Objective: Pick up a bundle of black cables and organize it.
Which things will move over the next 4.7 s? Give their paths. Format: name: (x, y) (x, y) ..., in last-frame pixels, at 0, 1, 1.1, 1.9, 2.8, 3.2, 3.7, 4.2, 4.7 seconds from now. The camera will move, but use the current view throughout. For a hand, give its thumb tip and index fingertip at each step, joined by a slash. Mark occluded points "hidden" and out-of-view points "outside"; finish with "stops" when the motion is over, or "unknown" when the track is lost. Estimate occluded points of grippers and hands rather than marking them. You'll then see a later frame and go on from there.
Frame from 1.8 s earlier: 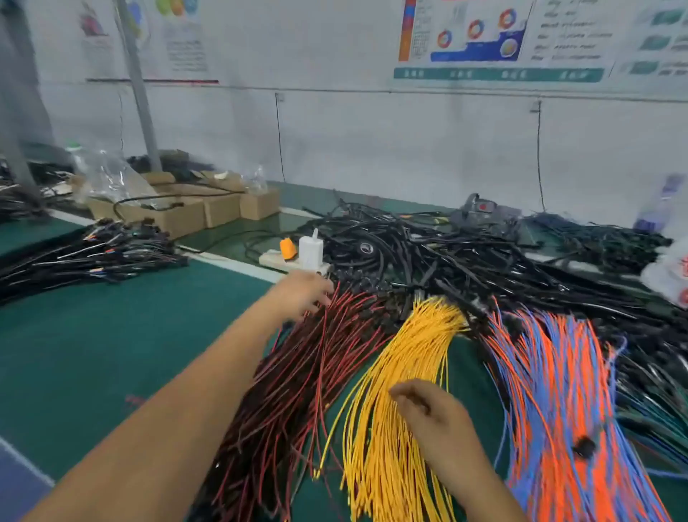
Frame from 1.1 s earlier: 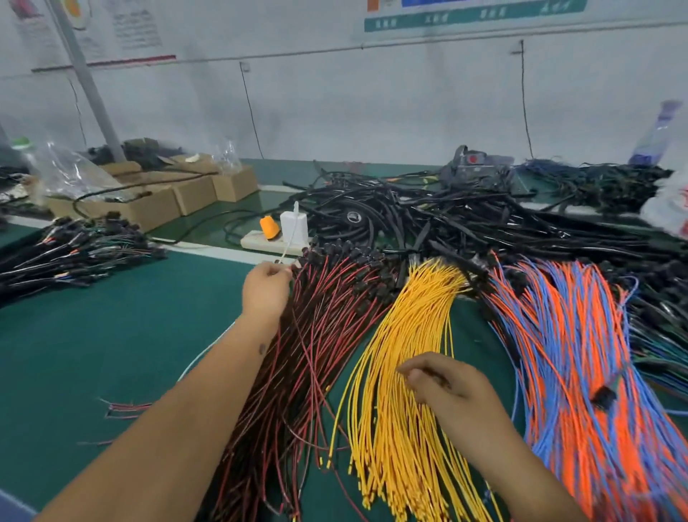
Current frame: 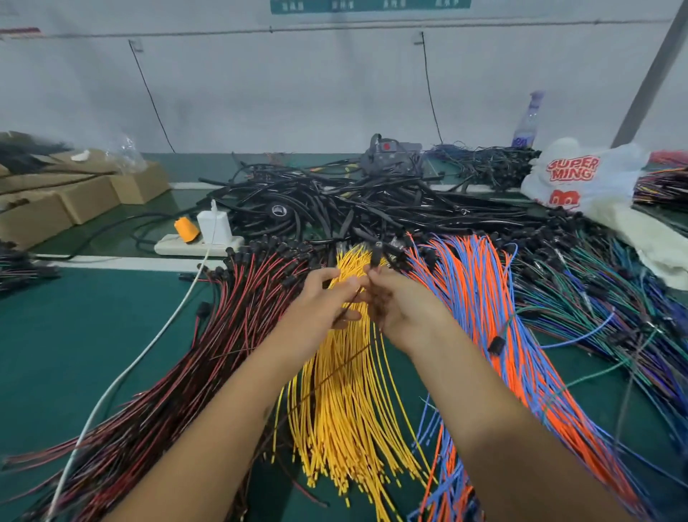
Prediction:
bunch of colored wires: (360, 296) (320, 226) (293, 270) (325, 290) (319, 286) (324, 287) (343, 314) (372, 310) (381, 309)
left hand: (356, 277)/(351, 267) (353, 170)/(353, 192) (331, 223)/(314, 233) (348, 262)/(348, 274) (317, 287)/(331, 287) (322, 286)/(337, 291) (344, 290)/(360, 288) (373, 298)/(391, 306) (379, 300)/(397, 301)
right hand: (364, 272)/(358, 269) (279, 295)/(243, 328) (263, 357)/(242, 392) (446, 330)/(433, 301) (351, 301)/(346, 296) (379, 298)/(375, 302) (371, 312)/(372, 309) (394, 286)/(388, 290) (394, 285)/(396, 291)

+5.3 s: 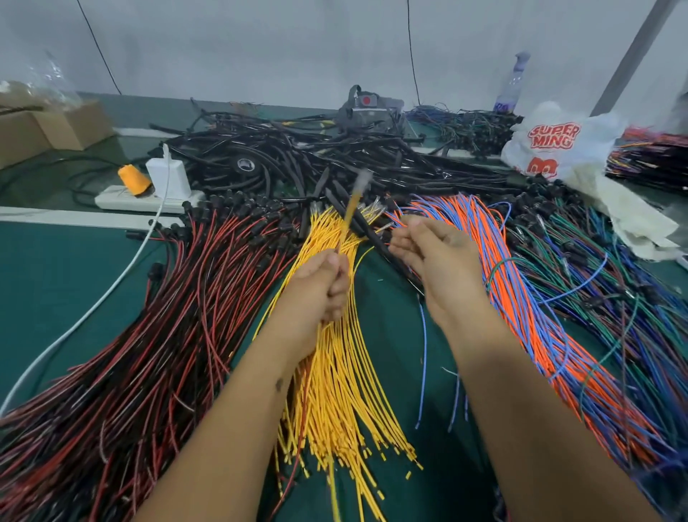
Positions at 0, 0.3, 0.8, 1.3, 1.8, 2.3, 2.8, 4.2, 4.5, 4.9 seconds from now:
bunch of colored wires: (335, 269) (305, 263) (306, 260) (325, 266) (332, 264) (322, 260) (326, 265) (339, 276) (323, 270) (281, 248)
long black cable sleeve: (382, 248) (364, 233) (340, 170) (320, 215) stops
left hand: (337, 255)/(347, 273) (295, 240)/(314, 252) (301, 242)/(320, 252) (321, 248)/(339, 264) (333, 247)/(348, 268) (327, 248)/(344, 261) (333, 252)/(351, 267) (343, 256)/(349, 277) (299, 194)/(314, 207) (292, 128)/(291, 154)
right hand: (408, 222)/(399, 225) (375, 249)/(379, 239) (342, 199)/(350, 190) (421, 263)/(435, 265) (430, 235)/(432, 249) (403, 242)/(409, 245) (402, 201)/(395, 205) (373, 203)/(362, 218) (320, 272)/(309, 278) (321, 342)/(317, 348)

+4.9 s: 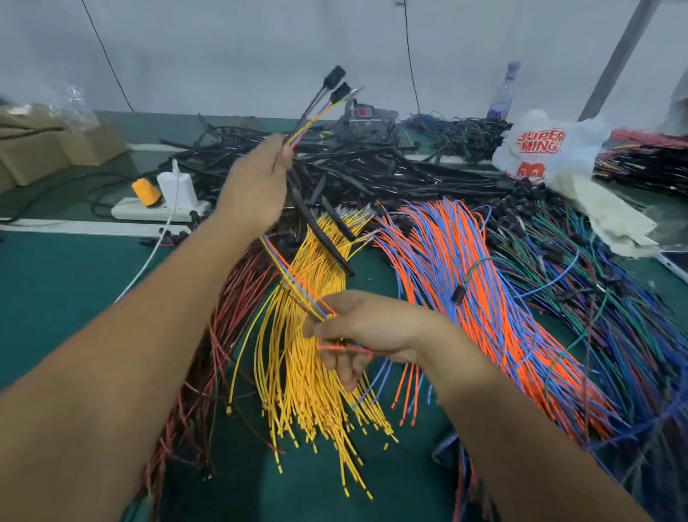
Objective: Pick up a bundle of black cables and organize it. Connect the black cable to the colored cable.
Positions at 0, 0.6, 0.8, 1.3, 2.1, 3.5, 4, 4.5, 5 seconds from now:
bunch of colored wires: (274, 250) (300, 233) (260, 246) (223, 232) (302, 236) (495, 282) (494, 281) (493, 280) (481, 282)
left hand: (283, 145)/(283, 167) (303, 151)/(308, 148) (264, 170)/(262, 169) (216, 158)/(212, 167) (330, 185)/(335, 197) (499, 267)/(513, 289) (497, 267)/(511, 289) (498, 266)/(511, 290) (483, 268)/(499, 287)
right hand: (309, 332)/(306, 337) (380, 304)/(385, 316) (410, 289)/(395, 296) (390, 284)/(385, 292) (330, 332)/(316, 339) (630, 243)/(622, 248) (612, 251)/(607, 275) (621, 212)/(634, 226) (570, 271)/(626, 277)

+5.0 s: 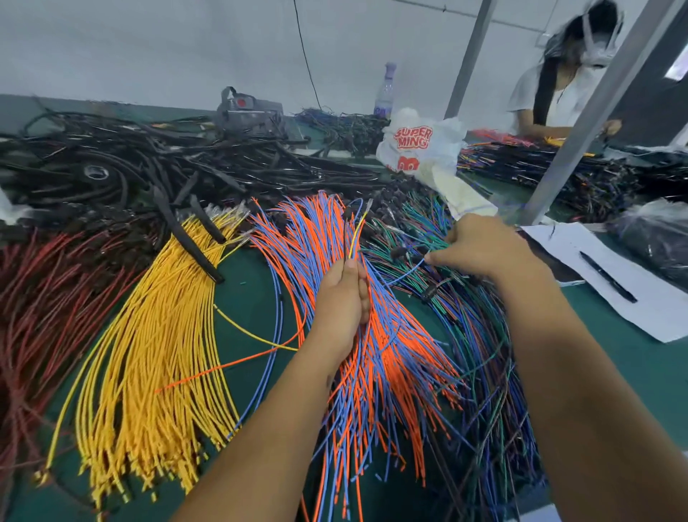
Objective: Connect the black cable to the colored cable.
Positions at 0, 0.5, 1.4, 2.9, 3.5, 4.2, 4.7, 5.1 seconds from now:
bunch of colored wires: (348, 274) (349, 274) (350, 272) (198, 273) (205, 273) (260, 243) (239, 248) (204, 209)
left hand: (350, 260)/(363, 278) (351, 259)/(365, 280) (353, 259)/(366, 279) (194, 259)/(214, 260) (204, 260)/(224, 266) (229, 261)/(239, 281) (201, 275)/(189, 299) (170, 235)/(171, 257)
right hand: (426, 255)/(465, 257) (476, 247)/(486, 221) (493, 260)/(500, 268) (202, 244)/(207, 255) (224, 211)/(205, 221) (307, 191)/(306, 208) (339, 190)/(332, 209) (158, 312)/(175, 334)

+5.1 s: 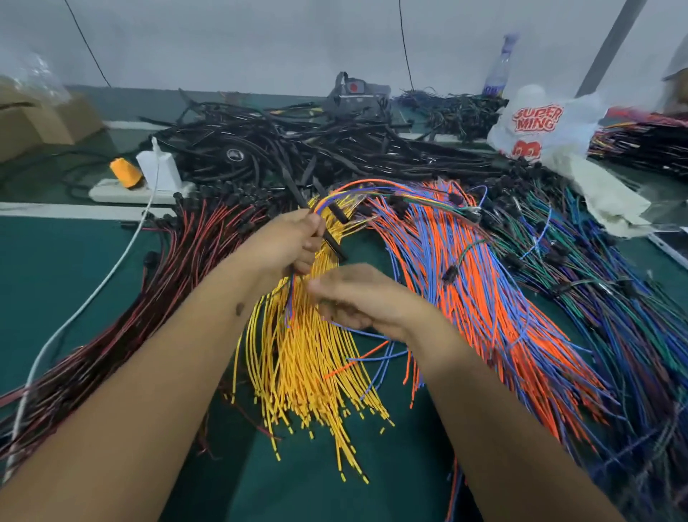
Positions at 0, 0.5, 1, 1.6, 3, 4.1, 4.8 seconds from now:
bunch of colored wires: (349, 190) (350, 183) (409, 233) (431, 236) (447, 242) (441, 244) (442, 246)
left hand: (317, 213)/(321, 233) (309, 207)/(314, 225) (340, 275)/(361, 253) (347, 265)/(340, 270) (297, 240)/(304, 241) (343, 225)/(353, 231) (347, 245)/(349, 244)
right hand: (307, 281)/(318, 302) (332, 317)/(337, 328) (357, 243)/(357, 268) (399, 224)/(394, 242) (390, 231)/(387, 238) (369, 238)/(364, 240) (357, 248)/(356, 247)

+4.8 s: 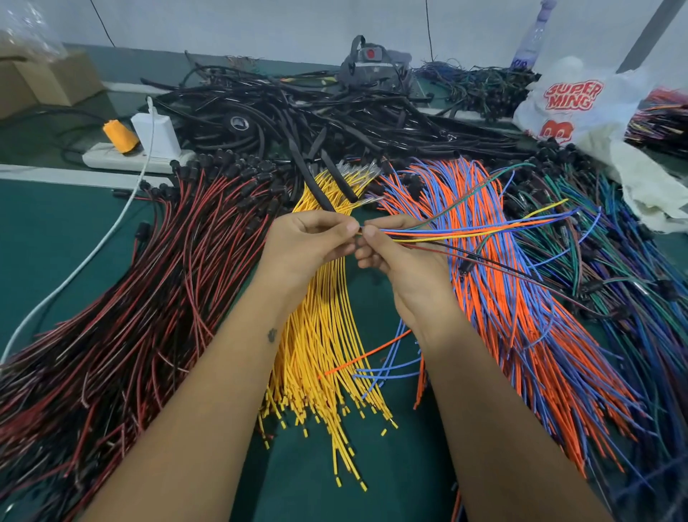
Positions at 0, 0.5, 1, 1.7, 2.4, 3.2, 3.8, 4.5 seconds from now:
bunch of colored wires: (462, 231) (461, 242) (480, 246) (469, 242) (457, 240) (462, 241) (453, 240) (451, 240)
long black cable sleeve: (308, 180) (308, 180) (309, 174) (221, 195) (247, 188) (223, 226) (230, 221) (216, 223)
left hand: (355, 225)/(357, 225) (355, 241)/(360, 234) (355, 212)/(347, 222) (294, 216)/(276, 205) (337, 226)/(332, 204) (321, 212)/(328, 224) (322, 213)/(333, 223) (334, 223)/(331, 215)
right hand: (366, 229)/(365, 228) (362, 238)/(358, 238) (394, 226)/(394, 227) (377, 229)/(374, 230) (366, 227)/(361, 223) (372, 225)/(366, 221) (369, 227)/(361, 223) (363, 230)/(360, 229)

